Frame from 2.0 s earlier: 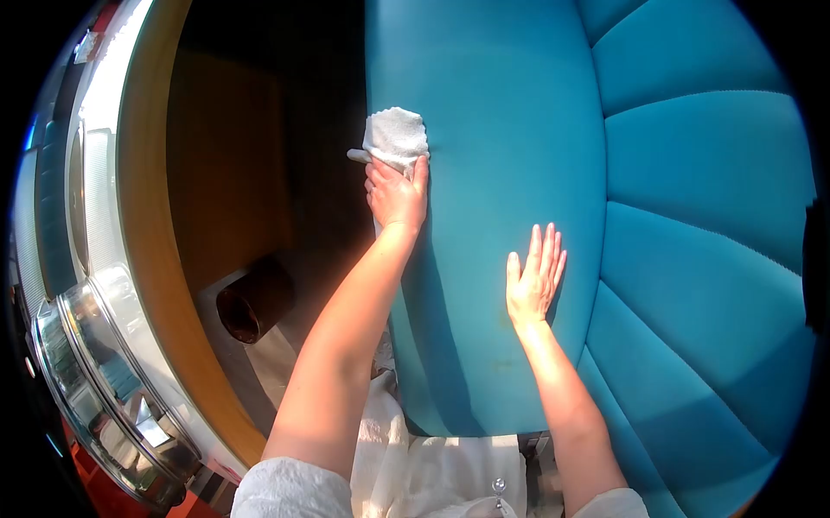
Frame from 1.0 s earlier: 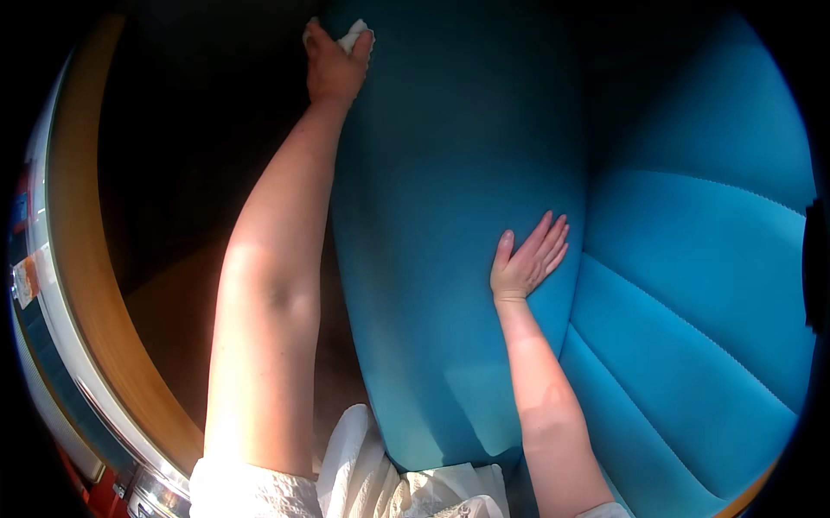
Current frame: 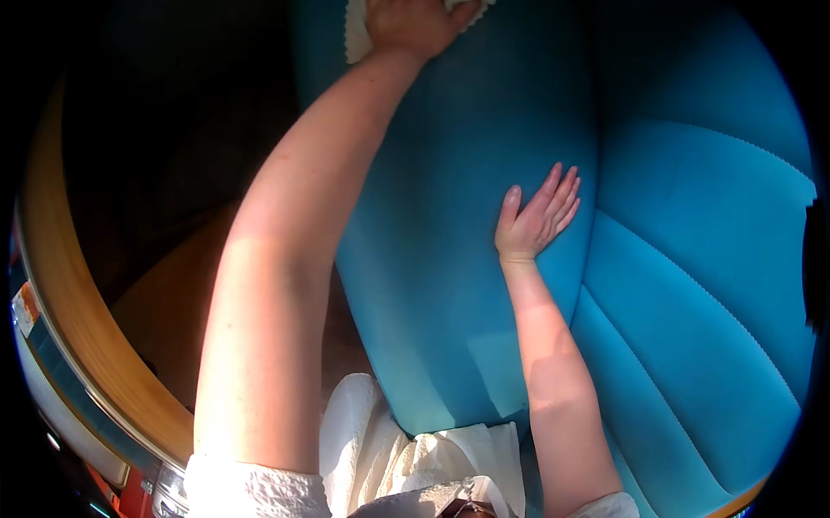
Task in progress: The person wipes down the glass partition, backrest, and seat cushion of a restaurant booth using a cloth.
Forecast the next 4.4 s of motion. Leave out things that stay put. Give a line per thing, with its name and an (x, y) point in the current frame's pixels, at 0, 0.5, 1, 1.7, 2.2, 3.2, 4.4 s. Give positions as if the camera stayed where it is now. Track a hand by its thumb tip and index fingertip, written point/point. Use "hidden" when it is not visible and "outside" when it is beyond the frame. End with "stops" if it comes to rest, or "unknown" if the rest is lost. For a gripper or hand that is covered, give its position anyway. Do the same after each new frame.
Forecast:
white cleaning cloth: (402, 16) (345, 158) (366, 306) (415, 406) (420, 416) (434, 438) outside
left hand: (474, 0)/outside (360, 165)/(309, 145) (380, 325)/(379, 326) (425, 424)/(419, 421) (430, 431)/(420, 425) (439, 447)/(438, 440) outside
right hand: (515, 186)/(559, 164) (509, 181)/(553, 161) (518, 168)/(561, 148) (465, 412)/(481, 398) (461, 439)/(467, 429) (469, 474)/(473, 466) outside

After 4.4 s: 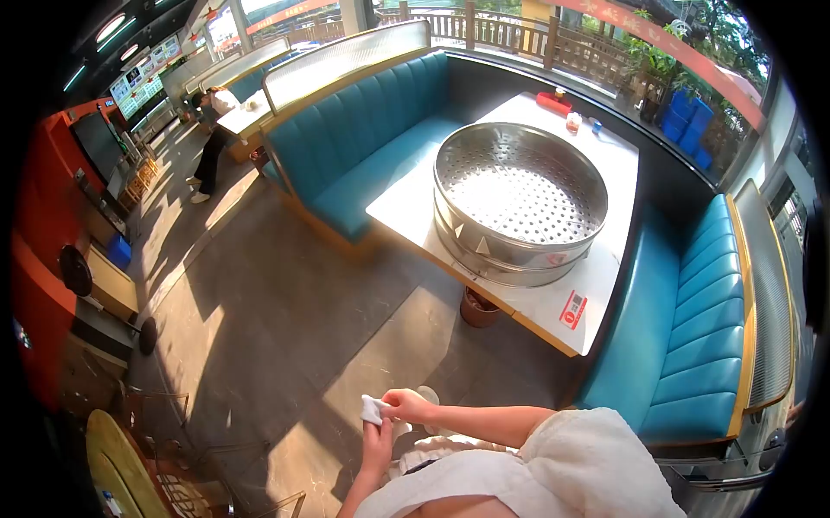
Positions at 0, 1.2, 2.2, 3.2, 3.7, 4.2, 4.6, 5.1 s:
white cleaning cloth: (373, 409) (262, 189) (286, 138) (268, 128) (297, 98) (316, 101) (324, 97) (307, 110)
left hand: (385, 418)/(377, 403) (276, 178)/(276, 175) (247, 154)/(251, 156) (246, 139)/(250, 141) (254, 126)/(257, 127) (260, 104)/(264, 104) (271, 66)/(273, 65) (278, 67)/(282, 64)
right hand: (379, 410)/(383, 405) (277, 189)/(279, 184) (282, 141)/(283, 135) (266, 133)/(271, 124) (299, 99)/(299, 97) (309, 102)/(318, 98) (317, 96)/(323, 94) (300, 111)/(306, 107)

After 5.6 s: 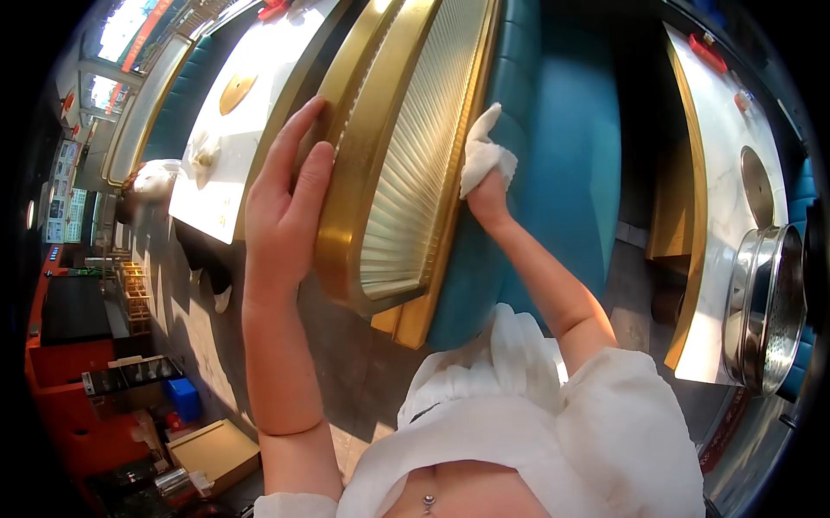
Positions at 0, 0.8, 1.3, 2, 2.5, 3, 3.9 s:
white cleaning cloth: (485, 155) (458, 172) (450, 80) (388, 233) (466, 30) (435, 226) (483, 27)
left hand: (321, 144)/(315, 104) (326, 146)/(314, 105) (325, 148)/(314, 108) (320, 150)/(313, 109) (324, 147)/(320, 109) (325, 149)/(314, 108) (321, 167)/(308, 116)
right hand: (460, 167)/(465, 153) (437, 179)/(440, 168) (400, 103)/(409, 76) (340, 276)/(337, 220) (441, 11)/outside (385, 197)/(395, 154) (496, 23)/(500, 13)

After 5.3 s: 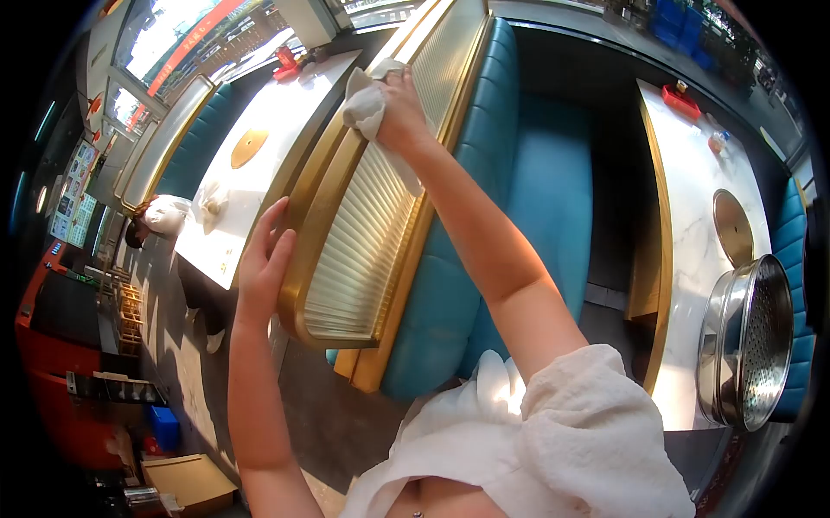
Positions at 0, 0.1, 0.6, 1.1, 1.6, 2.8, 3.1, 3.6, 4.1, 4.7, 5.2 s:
white cleaning cloth: (372, 106) (343, 149) (322, 219) (374, 116) (319, 205) (416, 42) (421, 38) (432, 22) outside outside (483, 11)
left hand: (289, 234)/(284, 203) (286, 231)/(284, 201) (276, 223)/(285, 200) (287, 240)/(280, 211) (209, 278)/(205, 269) (267, 232)/(251, 247) (311, 163)/(280, 177) (405, 56)/(357, 69) (359, 68)/(338, 91) outside outside
right hand: (354, 119)/(368, 86) (334, 175)/(343, 125) (319, 245)/(306, 193) (363, 130)/(356, 100) (295, 256)/(282, 247) (394, 30)/(392, 34) (401, 20)/(396, 24) (419, 8)/(411, 10) outside outside (474, 4)/(470, 2)

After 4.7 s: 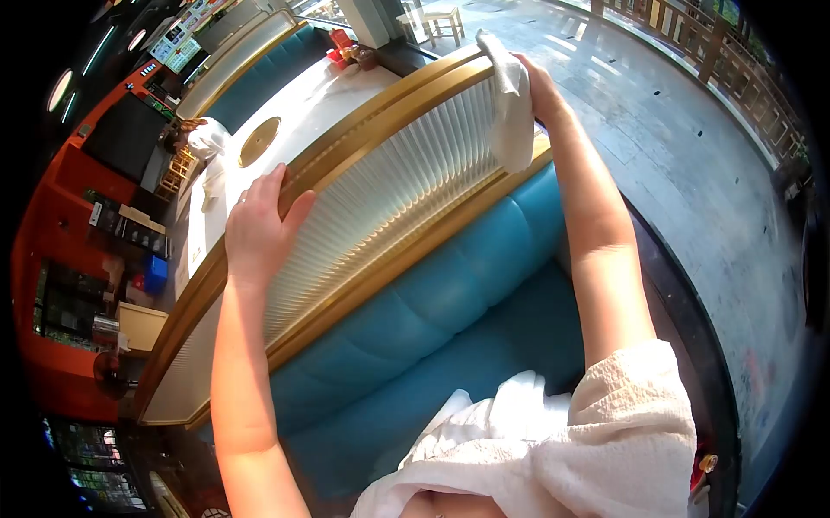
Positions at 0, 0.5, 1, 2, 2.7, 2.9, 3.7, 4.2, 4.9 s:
white cleaning cloth: (511, 104) (540, 134) (535, 163) (417, 276) (474, 112) (525, 99) (480, 151) (386, 191) (388, 240)
left hand: (312, 192)/(283, 166) (303, 199)/(277, 170) (302, 200)/(275, 171) (305, 194)/(279, 169) (306, 195)/(281, 168) (306, 196)/(280, 169) (306, 196)/(280, 169) (306, 198)/(279, 172) (289, 186)/(278, 178)
right hand: (510, 58)/(496, 60) (533, 111)/(527, 102) (527, 129)/(528, 124) (430, 254)/(436, 244) (467, 122)/(473, 110) (516, 107)/(523, 102) (480, 142)/(485, 145) (389, 172)/(394, 169) (374, 246)/(369, 235)

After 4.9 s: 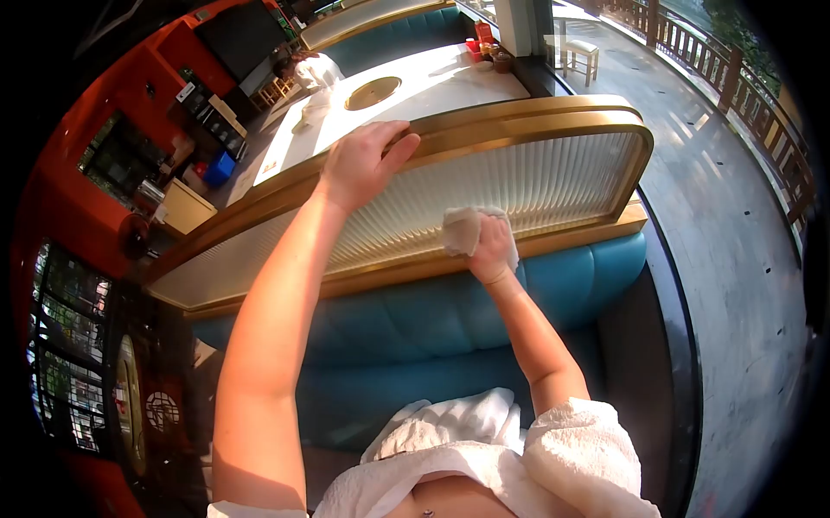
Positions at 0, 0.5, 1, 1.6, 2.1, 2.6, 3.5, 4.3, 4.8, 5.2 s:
white cleaning cloth: (475, 233) (439, 260) (593, 166) (406, 202) (307, 280) (250, 278) (204, 308) (248, 308) (258, 301) (238, 304)
left hand: (418, 141)/(406, 129) (422, 142)/(404, 135) (419, 137)/(404, 131) (351, 345)/(342, 317) (324, 423)/(318, 417) (287, 370)/(281, 361) (239, 330)/(224, 324) (247, 309)/(255, 306) (257, 300)/(253, 298) (239, 296)/(229, 298)
right hand: (459, 233)/(460, 221) (439, 256)/(442, 242) (561, 154)/(581, 147) (381, 217)/(366, 201) (311, 286)/(292, 279) (244, 286)/(241, 271) (196, 316)/(200, 314) (249, 324)/(248, 318) (278, 322)/(276, 318) (334, 296)/(334, 292)

